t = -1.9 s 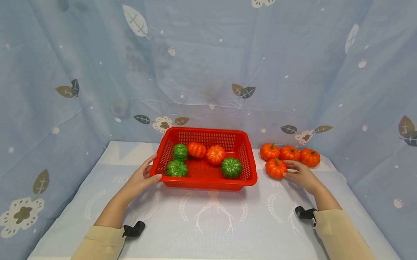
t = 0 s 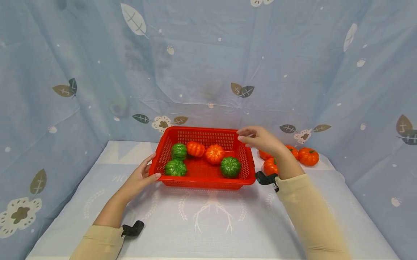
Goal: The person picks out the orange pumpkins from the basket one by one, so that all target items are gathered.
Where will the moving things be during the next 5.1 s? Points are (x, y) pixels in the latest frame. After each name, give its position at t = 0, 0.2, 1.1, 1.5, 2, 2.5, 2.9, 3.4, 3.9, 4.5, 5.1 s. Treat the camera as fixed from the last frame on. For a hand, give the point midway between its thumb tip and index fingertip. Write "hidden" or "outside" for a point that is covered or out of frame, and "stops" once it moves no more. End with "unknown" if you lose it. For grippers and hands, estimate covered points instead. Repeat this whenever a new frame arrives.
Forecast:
orange toy pumpkin: (214, 155) (214, 155) (214, 155) (214, 155) (216, 149) (223, 141) (235, 142) (261, 151) (285, 159) (297, 165) (300, 169)
right hand: (236, 137) (227, 135) (214, 146) (212, 148) (214, 142) (222, 135) (234, 136) (263, 146) (288, 154) (299, 162) (301, 166)

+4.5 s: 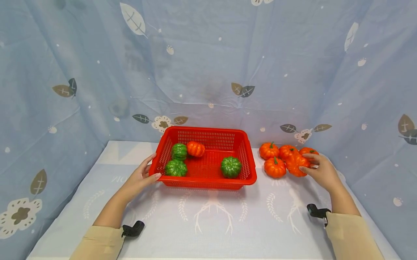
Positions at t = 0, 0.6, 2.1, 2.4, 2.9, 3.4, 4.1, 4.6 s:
right hand: (300, 162) (301, 166) (302, 167) (302, 168) (301, 170) (300, 170) (300, 168) (293, 156)

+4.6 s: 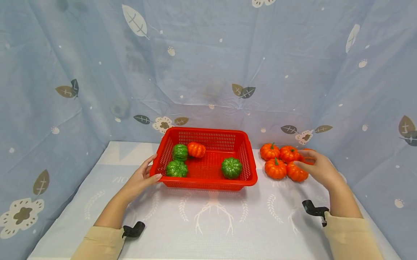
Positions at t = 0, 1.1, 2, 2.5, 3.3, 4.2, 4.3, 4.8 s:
orange toy pumpkin: (196, 150) (196, 150) (196, 150) (196, 150) (196, 149) (207, 144) (210, 145) (229, 149)
right hand: (294, 157) (226, 135) (196, 140) (196, 147) (195, 147) (208, 143) (211, 144) (231, 148)

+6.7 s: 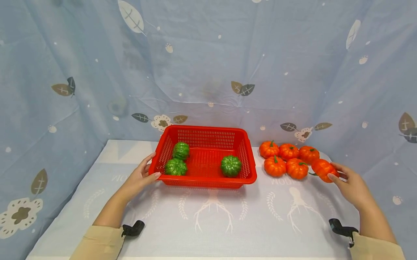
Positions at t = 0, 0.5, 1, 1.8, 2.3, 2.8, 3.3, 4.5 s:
orange toy pumpkin: (324, 170) (322, 179) (323, 178) (329, 180) (329, 177) (326, 173) (324, 173) (320, 171)
right hand: (328, 170) (326, 176) (329, 172) (328, 178) (329, 175) (330, 171) (329, 171) (326, 172)

